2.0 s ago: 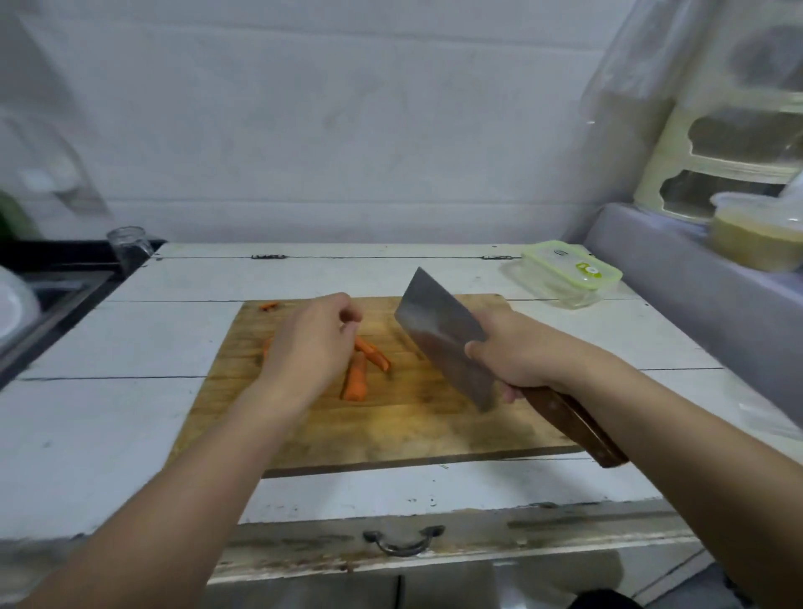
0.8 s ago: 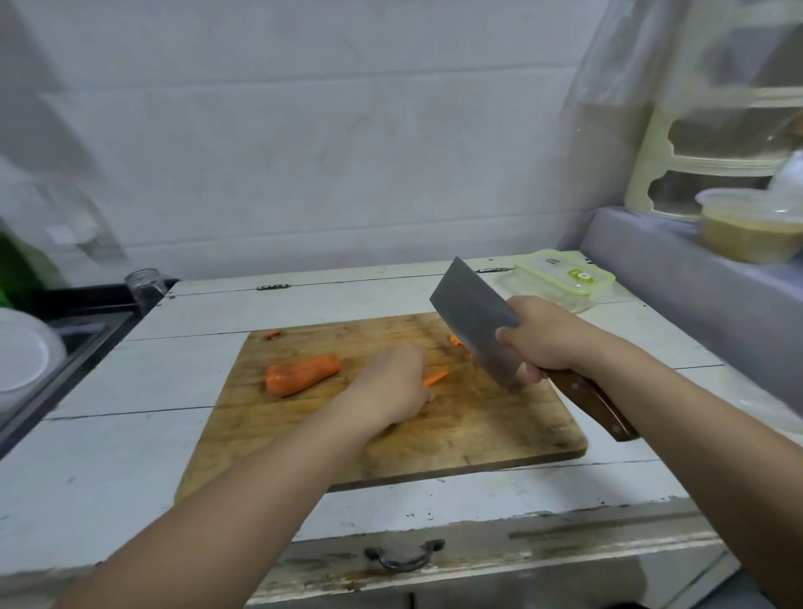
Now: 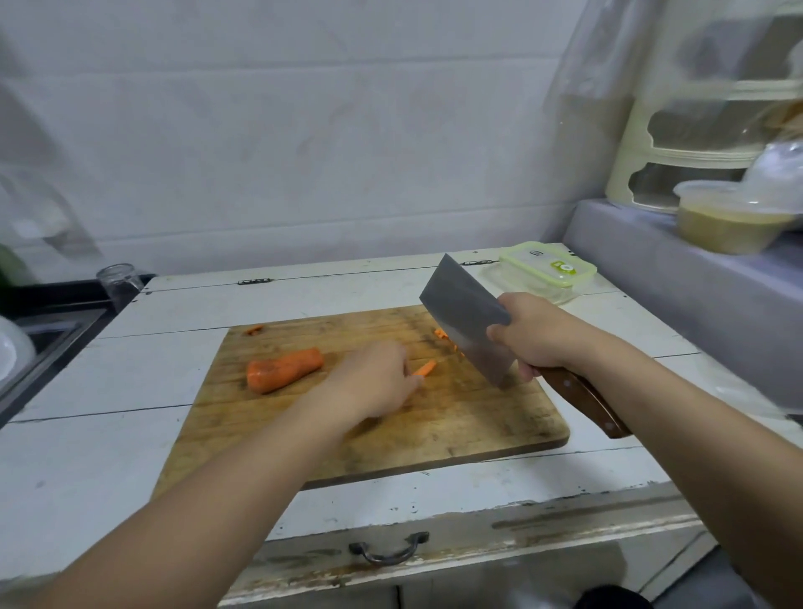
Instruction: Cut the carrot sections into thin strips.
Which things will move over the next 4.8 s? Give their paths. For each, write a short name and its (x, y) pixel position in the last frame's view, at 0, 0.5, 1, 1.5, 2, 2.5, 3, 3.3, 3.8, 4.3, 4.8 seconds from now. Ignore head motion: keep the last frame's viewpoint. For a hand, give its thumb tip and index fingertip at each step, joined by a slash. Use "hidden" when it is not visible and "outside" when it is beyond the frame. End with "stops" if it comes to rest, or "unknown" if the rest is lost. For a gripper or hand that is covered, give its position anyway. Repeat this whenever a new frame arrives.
cleaver with wooden handle: (470, 320) (469, 317) (462, 328) (472, 327) (460, 335) (455, 344) (453, 358) (454, 358) (452, 358) (440, 356) (456, 358)
carrot stick, split lengthwise: (423, 370) (420, 394) (439, 399) (425, 396) (452, 401) (458, 391) stops
left hand: (415, 370)/(405, 376) (392, 382)/(410, 383) (434, 373)/(428, 379) (424, 379)/(412, 403) (439, 393)/(441, 413) (459, 418)/(455, 374) (458, 421)/(453, 379) stops
right hand: (495, 324)/(497, 327) (492, 321)/(495, 325) (488, 330)/(490, 334) (496, 327)/(500, 330) (491, 337)/(486, 342) (489, 342)/(495, 350) (491, 353)/(498, 362) (491, 355)/(502, 364) (485, 361)/(497, 367) (473, 364)/(476, 361) (490, 366)/(494, 365)

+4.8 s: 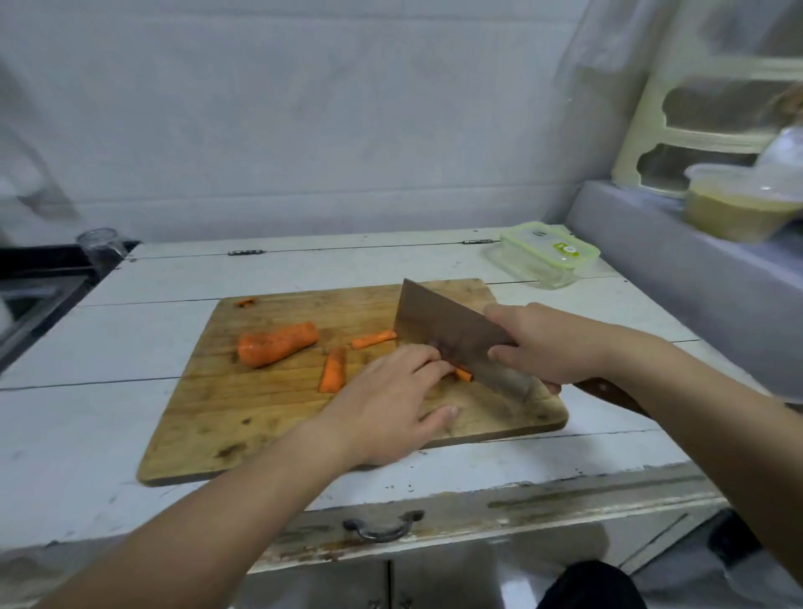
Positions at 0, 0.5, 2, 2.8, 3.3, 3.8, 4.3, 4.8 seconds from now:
cleaver with wooden handle: (458, 337) (464, 335) (474, 285) (513, 296) (469, 307) (462, 318) (452, 301) (483, 337)
carrot stick, split lengthwise: (459, 372) (443, 366) (443, 366) (443, 366) (441, 371) (411, 362) (418, 362) (408, 362)
bunch of small carrot cubes: hidden hidden (445, 303) (466, 309) stops
left hand: (457, 403)/(455, 362) (353, 311)/(348, 309) (434, 297)/(447, 293) (431, 289)/(432, 292) (435, 367)/(449, 360) (401, 355)/(409, 359) (398, 346)/(405, 339) (442, 332)/(468, 336)
right hand: (492, 346)/(497, 345) (496, 345)/(490, 342) (499, 302)/(499, 311) (536, 308)/(530, 310) (503, 315)/(504, 314) (487, 319)/(488, 317) (516, 322)/(508, 312) (556, 330)/(542, 338)

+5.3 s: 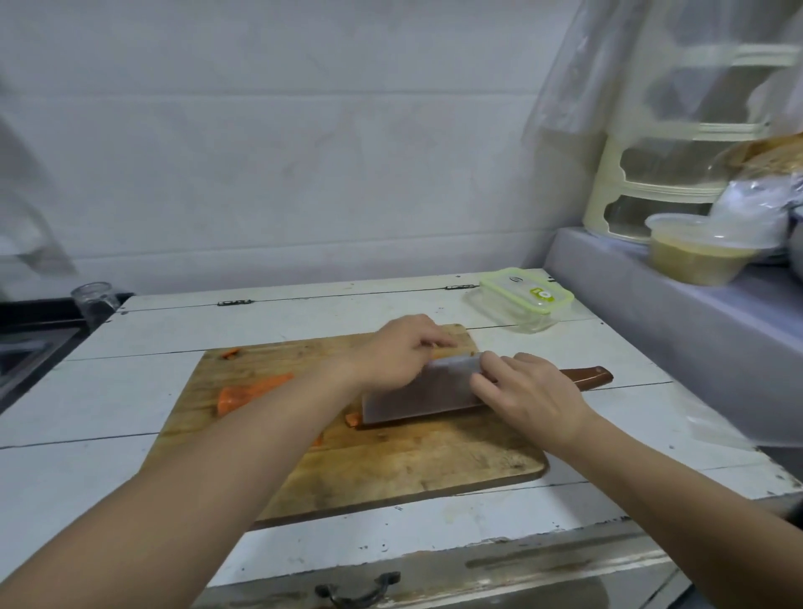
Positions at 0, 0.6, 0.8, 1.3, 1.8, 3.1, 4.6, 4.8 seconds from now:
cleaver with wooden handle: (433, 389) (432, 386) (447, 384) (450, 385) (467, 323) (412, 353) (405, 366) (406, 366)
left hand: (422, 344)/(450, 344) (412, 366)/(411, 336) (441, 360)/(430, 324) (429, 352)/(413, 331) (347, 368)/(354, 367) (369, 404)/(370, 400) (366, 410)/(376, 402) (367, 404)/(380, 395)
right hand: (502, 368)/(494, 383) (509, 369)/(497, 379) (526, 380)/(513, 383) (538, 385)/(520, 385) (508, 348)/(533, 360) (440, 357)/(452, 372) (440, 366)/(445, 382) (434, 365)/(441, 379)

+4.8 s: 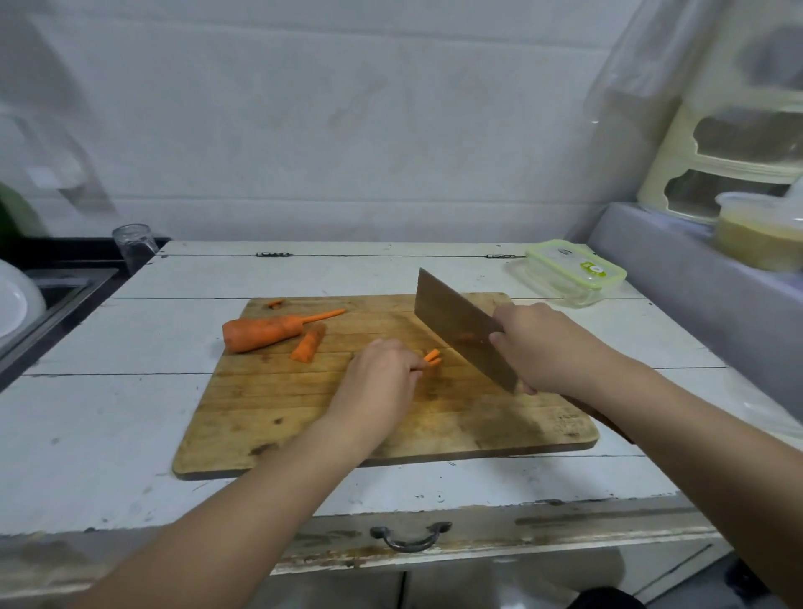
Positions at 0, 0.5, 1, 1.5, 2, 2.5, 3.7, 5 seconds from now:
cleaver with wooden handle: (465, 328) (459, 330) (437, 332) (438, 342) (441, 340) (435, 328) (432, 329) (424, 328)
carrot stick, split lengthwise: (429, 359) (426, 362) (424, 361) (420, 363) (415, 366) (413, 367) (404, 369) (396, 374)
left hand: (419, 363)/(430, 355) (423, 357)/(427, 360) (416, 361)/(423, 367) (410, 365)/(424, 364) (400, 369)/(415, 376) (403, 373)/(422, 359) (396, 372)/(416, 361) (400, 369)/(393, 384)
right hand: (496, 329)/(501, 343) (496, 333)/(503, 351) (473, 352)/(468, 345) (483, 366)/(473, 358) (481, 363)/(482, 355) (476, 345)/(475, 346) (472, 341)/(480, 352) (456, 330)/(472, 353)

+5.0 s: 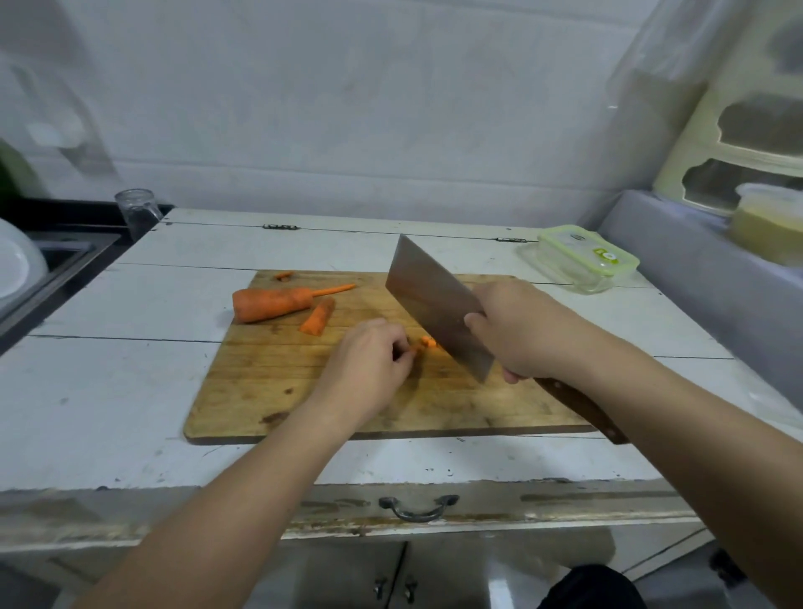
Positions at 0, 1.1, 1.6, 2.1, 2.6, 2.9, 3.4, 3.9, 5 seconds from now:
cleaver with wooden handle: (439, 305) (416, 319) (428, 337) (434, 324) (430, 335) (472, 302) (478, 346) (476, 356) (477, 309)
short flat carrot section: (317, 315) (317, 315) (317, 315) (317, 315) (317, 315) (317, 315) (317, 315) (317, 315) (365, 331)
bunch of small carrot cubes: (476, 303) (476, 303) (476, 303) (476, 303) (476, 303) (484, 305) (495, 309) (513, 317) hidden
left hand: (411, 346)/(404, 360) (407, 349)/(404, 356) (400, 351)/(405, 350) (398, 350)/(407, 350) (342, 327)/(357, 325) (351, 327)/(371, 322) (425, 310)/(465, 319) (468, 309)/(502, 321) (366, 331)/(357, 340)
right hand: (472, 308)/(487, 332) (454, 349)/(457, 348) (467, 356)/(471, 353) (465, 328)/(472, 343) (460, 335)/(468, 351) (498, 300)/(505, 313) (555, 350)/(530, 336) (542, 366)/(518, 338) (510, 312)/(515, 318)

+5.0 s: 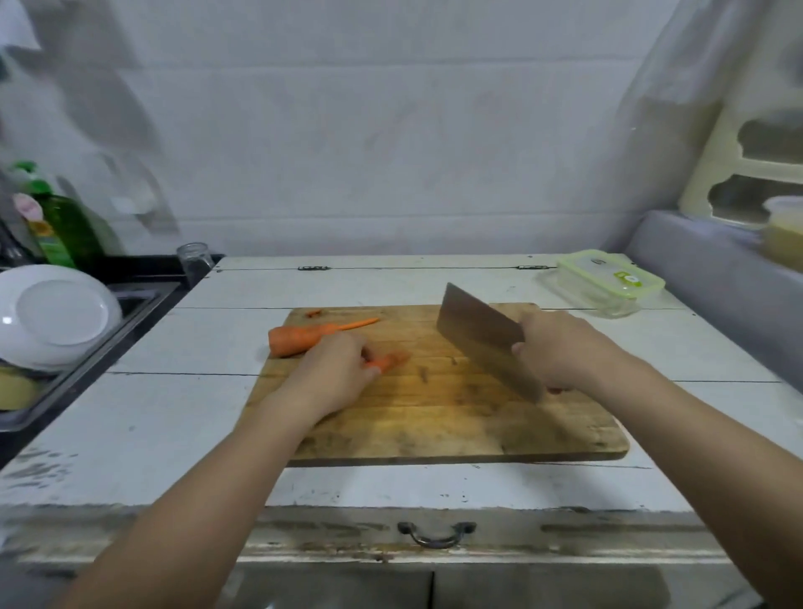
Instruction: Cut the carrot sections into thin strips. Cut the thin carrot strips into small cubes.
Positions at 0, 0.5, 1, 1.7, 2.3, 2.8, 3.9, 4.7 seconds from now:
cleaver with wooden handle: (488, 338) (475, 334) (448, 327) (431, 319) (434, 328) (427, 334) (413, 331) (531, 305)
short flat carrot section: (385, 362) (411, 382) (433, 381) (425, 370) (425, 372) (420, 369) (415, 366) (433, 342)
left hand: (385, 362)/(376, 370) (410, 394)/(412, 382) (426, 383)/(432, 377) (423, 410)/(436, 376) (425, 409)/(431, 378) (427, 414)/(433, 381) (428, 414)/(434, 382) (428, 390)/(431, 385)
right hand: (520, 339)/(526, 345) (507, 338)/(516, 350) (474, 330)/(478, 340) (474, 351)/(480, 355) (474, 357)/(480, 364) (494, 372)/(478, 359) (460, 359)/(447, 347) (559, 339)/(547, 328)

